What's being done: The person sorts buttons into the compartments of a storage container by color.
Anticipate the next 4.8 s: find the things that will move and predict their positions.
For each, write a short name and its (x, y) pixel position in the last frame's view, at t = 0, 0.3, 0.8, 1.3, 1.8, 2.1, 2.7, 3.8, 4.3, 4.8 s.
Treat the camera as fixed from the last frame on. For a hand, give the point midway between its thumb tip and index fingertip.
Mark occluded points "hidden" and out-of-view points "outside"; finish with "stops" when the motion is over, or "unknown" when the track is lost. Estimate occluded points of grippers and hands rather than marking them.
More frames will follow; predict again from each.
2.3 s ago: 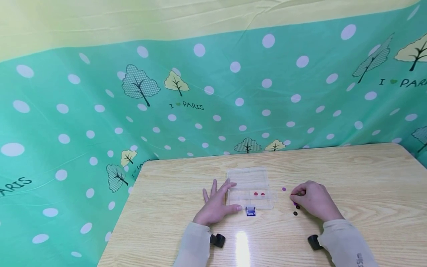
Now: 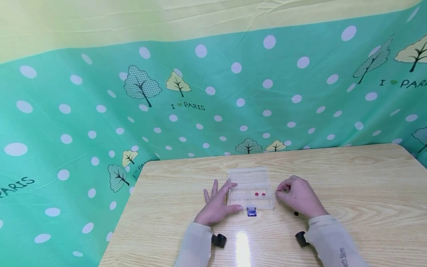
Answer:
red button: (276, 193) (273, 191) (269, 191) hidden hidden hidden (253, 192) stops
right hand: (277, 196) (273, 194) (269, 193) (266, 193) (263, 194) (262, 194) (261, 193) (273, 190) (284, 189) (294, 194)

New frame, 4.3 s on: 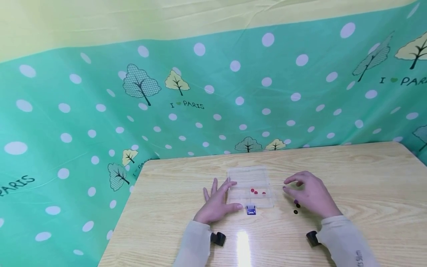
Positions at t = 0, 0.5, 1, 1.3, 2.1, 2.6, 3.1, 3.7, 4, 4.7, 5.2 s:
right hand: (283, 188) (293, 192) (300, 198) (304, 200) (311, 205) (313, 207) (314, 209) (314, 209) (312, 207) (304, 203) (294, 202)

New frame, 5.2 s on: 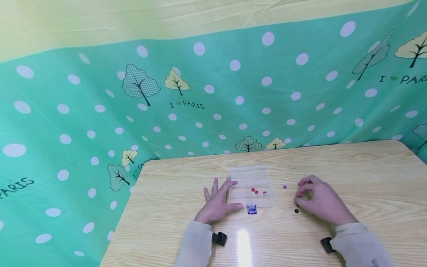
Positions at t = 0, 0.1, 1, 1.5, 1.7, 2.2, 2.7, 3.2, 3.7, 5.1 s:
right hand: (295, 201) (293, 201) (279, 200) (272, 200) (269, 201) (267, 201) (267, 202) (266, 201) (270, 195) (303, 201)

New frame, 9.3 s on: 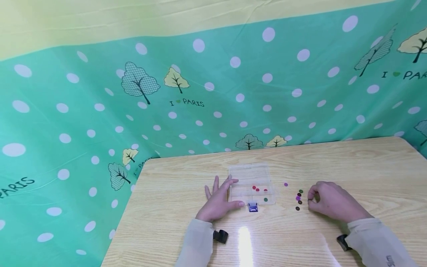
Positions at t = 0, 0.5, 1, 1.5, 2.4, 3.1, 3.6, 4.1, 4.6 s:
right hand: (310, 205) (306, 202) (297, 199) (290, 195) (276, 196) (268, 198) (264, 199) (261, 200) (260, 199)

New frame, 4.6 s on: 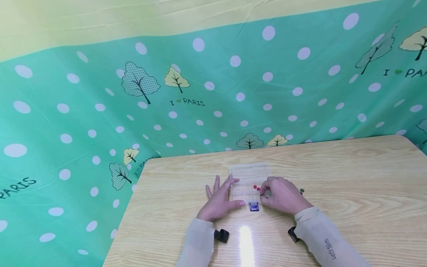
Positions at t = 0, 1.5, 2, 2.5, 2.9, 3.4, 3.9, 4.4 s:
right hand: (260, 199) (270, 189) (280, 184) (288, 184) (297, 187) (301, 190) (301, 193) (302, 194)

